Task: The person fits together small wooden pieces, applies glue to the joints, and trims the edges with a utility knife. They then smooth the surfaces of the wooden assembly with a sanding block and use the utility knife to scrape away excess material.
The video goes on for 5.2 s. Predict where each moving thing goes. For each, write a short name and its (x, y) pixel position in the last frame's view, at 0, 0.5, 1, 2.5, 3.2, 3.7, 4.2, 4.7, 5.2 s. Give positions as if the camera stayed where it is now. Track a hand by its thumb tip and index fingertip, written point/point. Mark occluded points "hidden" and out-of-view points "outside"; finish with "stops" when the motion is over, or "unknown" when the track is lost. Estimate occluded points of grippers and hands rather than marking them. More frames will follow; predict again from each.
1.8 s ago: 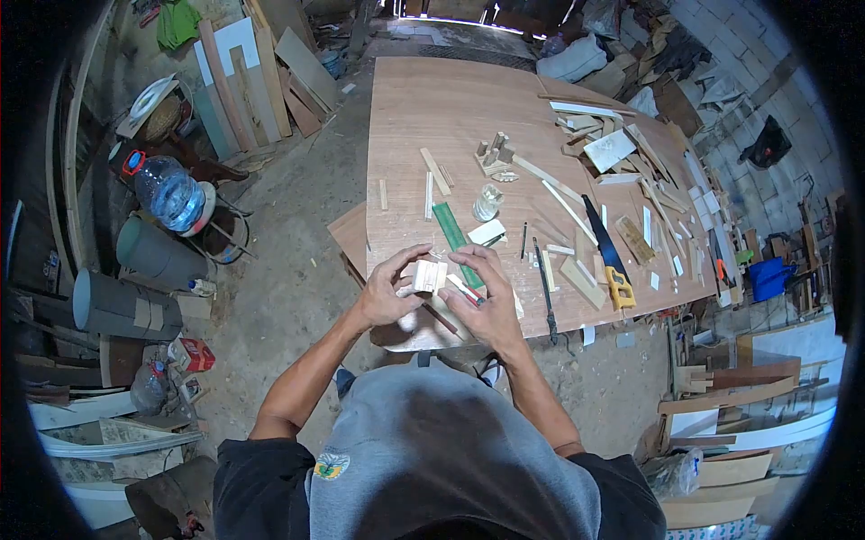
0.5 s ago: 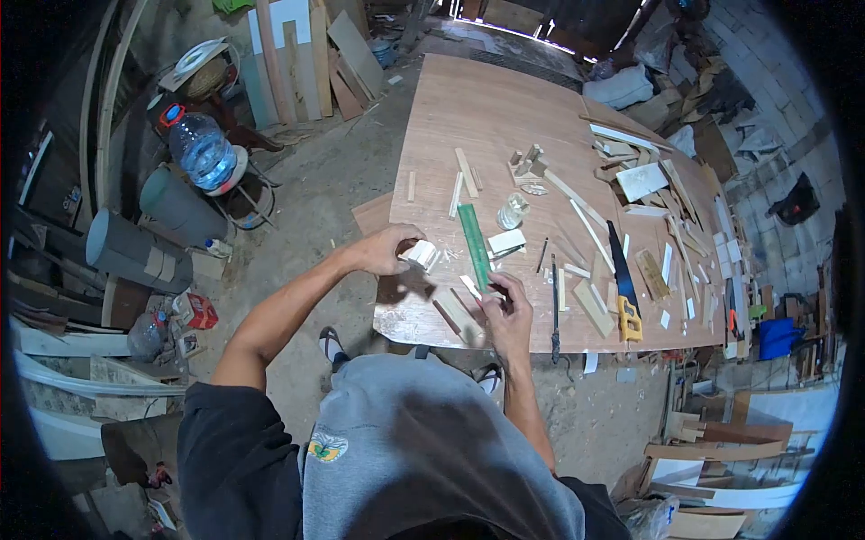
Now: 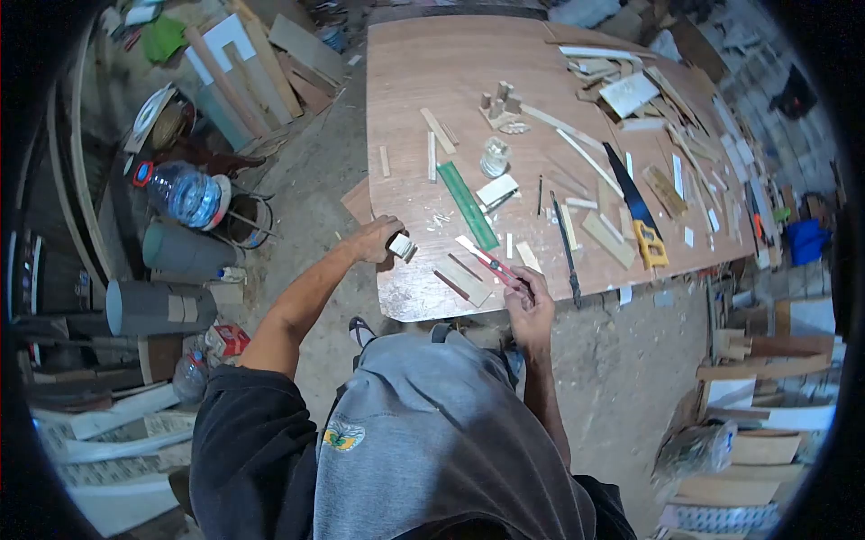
small wooden box-like assembly: (401, 247) (408, 222) (404, 207) (400, 199) stops
sanding block with reddish sandpaper: (462, 281) (462, 281) (462, 281) (470, 287) (418, 253) stops
left hand: (388, 251)/(403, 234) (395, 228)/(413, 211) (389, 215)/(415, 199) (449, 285)/(471, 269) (404, 274)/(393, 249) (388, 313)/(386, 304) (427, 295)/(427, 287) (436, 277)/(440, 274) (437, 293)/(441, 289)
right hand: (508, 291)/(513, 267) (529, 316)/(539, 296) (518, 331)/(532, 315) (526, 291)/(525, 291) (441, 314)/(435, 306) (430, 303)/(429, 299) (444, 290)/(443, 280) (445, 279)/(449, 275) (464, 272)/(461, 267)

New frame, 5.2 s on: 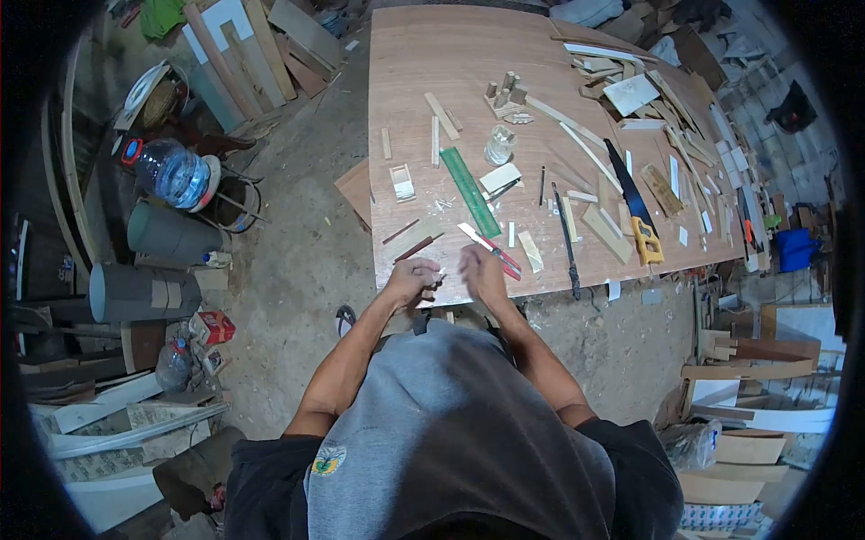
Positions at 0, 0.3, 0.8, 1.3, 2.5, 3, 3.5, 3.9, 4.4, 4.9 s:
red utility knife: (493, 252) (483, 245) (471, 266) (480, 270) (488, 301) (488, 301) (495, 312) (515, 307) (512, 297) (488, 264)
tiny pale wooden stick: (441, 275) (427, 268) (443, 273) (464, 271) (481, 276) (482, 276) (477, 270) (474, 264) (469, 258) (455, 266)
left hand: (439, 279)/(443, 276) (426, 268)/(428, 264) (439, 266)/(442, 270) (466, 270)/(467, 267) (460, 285)/(479, 272) (462, 285)/(477, 272) (466, 282)/(477, 272) (469, 264)/(468, 258) (471, 246)/(470, 255) (455, 264)/(444, 267)
right hand: (468, 259)/(464, 253) (493, 260)/(494, 243) (461, 279)/(468, 272) (469, 279)/(471, 282) (482, 314)/(491, 307) (481, 314)/(490, 310) (491, 331)/(499, 323) (513, 313)/(510, 310) (511, 293)/(504, 293) (481, 276)/(492, 274)

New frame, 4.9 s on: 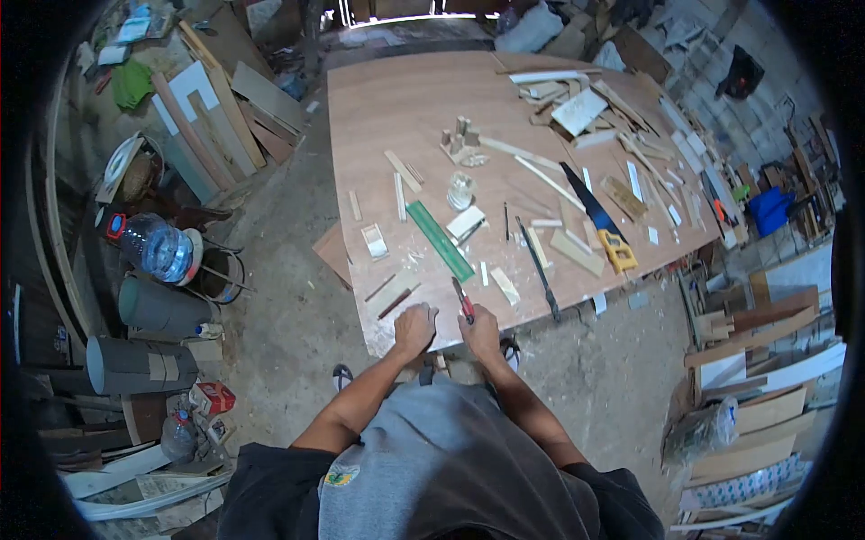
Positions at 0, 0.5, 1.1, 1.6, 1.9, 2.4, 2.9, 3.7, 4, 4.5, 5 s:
red utility knife: (466, 305) (452, 299) (449, 287) (479, 287) stops
sanding block with reddish sandpaper: (393, 293) (393, 293) (393, 293) (389, 294) (376, 299) (415, 289) (431, 270) (430, 271) (437, 277) (442, 296) (436, 291)
tiny pale wooden stick: (435, 312) (437, 320) (383, 328) (337, 333) (333, 318) (397, 280) (422, 280) (420, 286) (428, 293) stops
left hand: (435, 311)/(425, 315) (439, 313)/(438, 313) (406, 317)/(408, 312) (339, 337)/(336, 329) (329, 320)/(327, 312) (397, 279)/(395, 271) (423, 283)/(422, 274) (422, 289)/(422, 282) (431, 300)/(431, 290) (415, 294)/(414, 286) (421, 296)/(420, 292)
right hand: (461, 317)/(471, 313) (445, 312)/(452, 315) (447, 296)/(449, 288) (422, 297)/(409, 274) (378, 304)/(360, 285) (410, 289)/(408, 265) (429, 271)/(431, 252) (427, 276)/(431, 250) (433, 281)/(437, 258) (444, 293)/(444, 273) (436, 289)/(436, 267)

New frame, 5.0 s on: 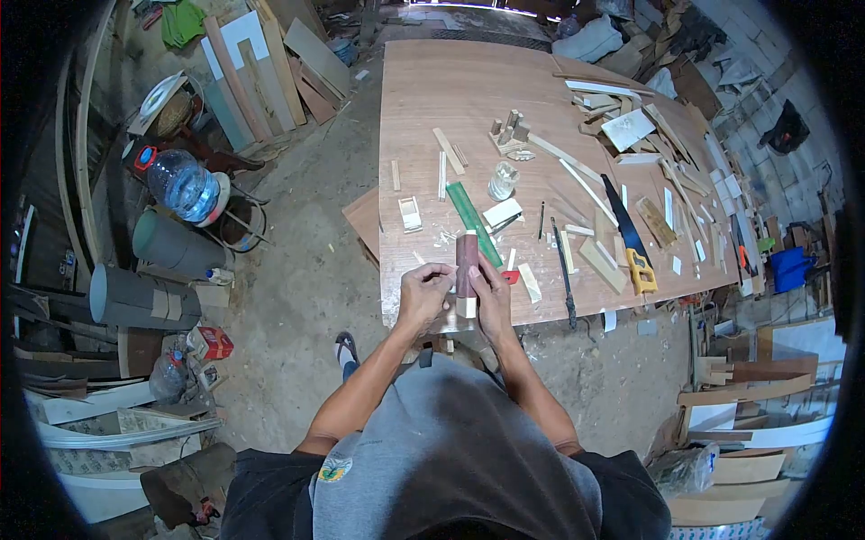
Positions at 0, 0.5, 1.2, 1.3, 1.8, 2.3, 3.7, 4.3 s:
sanding block with reddish sandpaper: (466, 273) (465, 276) (464, 276) (462, 263) (458, 272) (458, 276) (501, 278) (508, 334)
left hand: (453, 274)/(451, 270) (457, 279)/(455, 273) (456, 284)/(456, 273) (454, 279)/(454, 266) (444, 270)/(446, 259) (448, 265)/(449, 258) (407, 277)/(408, 279) (459, 274)/(456, 272)
right hand: (471, 269)/(473, 249) (466, 275)/(472, 254) (464, 274)/(471, 254) (463, 263)/(470, 243) (464, 266)/(461, 246) (460, 273)/(462, 252) (509, 272)/(510, 260) (514, 329)/(514, 318)

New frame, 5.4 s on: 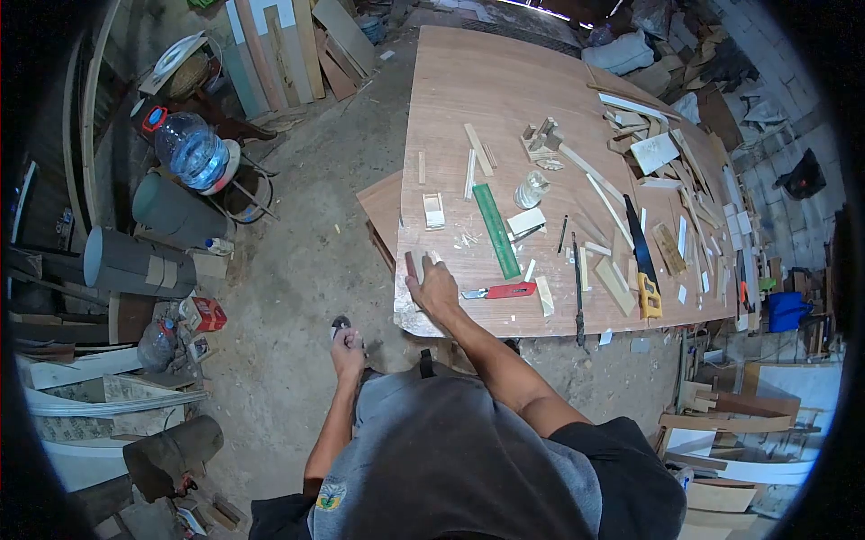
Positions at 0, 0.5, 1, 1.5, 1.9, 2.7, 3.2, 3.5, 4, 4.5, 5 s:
red utility knife: (501, 292) (501, 292) (501, 292) (508, 296) (496, 296) (483, 304) (492, 323) (484, 317) (471, 311) (475, 309) (479, 285)
sanding block with reddish sandpaper: (420, 273) (477, 251) (562, 278) (561, 287) stops
tiny pale wooden stick: hidden (403, 316) (428, 302) (438, 292) (443, 294) (453, 299) (458, 286) (455, 283) (456, 283) (455, 284) (431, 266)
left hand: (357, 334)/(357, 332) (406, 318)/(405, 309) (430, 301)/(426, 289) (434, 292)/(434, 282) (437, 289)/(437, 287) (446, 292)/(448, 291) (457, 284)/(454, 284) (457, 281)/(455, 280) (455, 281)/(452, 280) (457, 283)/(454, 282) (427, 268)/(431, 268)
right hand: (411, 279)/(427, 260) (476, 241)/(490, 237) (554, 284)/(570, 272) (503, 300)/(499, 282) (476, 292)/(473, 287) (459, 304)/(460, 306) (480, 330)/(480, 324) (474, 324)/(480, 315) (462, 319)/(472, 308) (469, 315)/(477, 303) (482, 295)/(490, 286)

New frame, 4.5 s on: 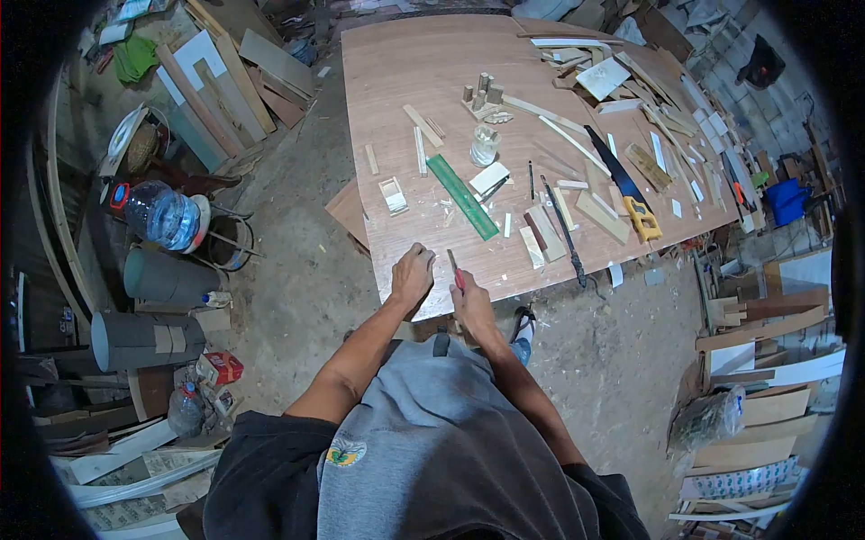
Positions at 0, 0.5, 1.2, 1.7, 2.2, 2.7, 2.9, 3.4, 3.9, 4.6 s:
small wooden box-like assembly: (393, 196) (393, 196) (393, 196) (393, 196) (392, 194) (393, 194) (388, 190) (385, 176) (394, 190) (416, 196)
red utility knife: (458, 277) (457, 253) (470, 260) stops
tiny pale wooden stick: (432, 259) (404, 249) (420, 243) hidden hidden hidden hidden hidden hidden hidden
left hand: (433, 258)/(431, 258) (401, 251)/(405, 251) (419, 245)/(422, 243) (369, 211)/(373, 212) (377, 190)/(377, 194) (381, 193)/(381, 195) (380, 187)/(378, 187) (371, 169)/(378, 164) (374, 181)/(389, 180) (391, 189)/(404, 191)
right hand: (454, 286)/(460, 271) (462, 262)/(468, 251) (445, 240)/(441, 235) (436, 199)/(432, 199) (406, 184)/(403, 185) (400, 181)/(398, 180) (396, 176)/(395, 176) (402, 164)/(396, 162) (439, 164)/(433, 154) (445, 180)/(437, 176)

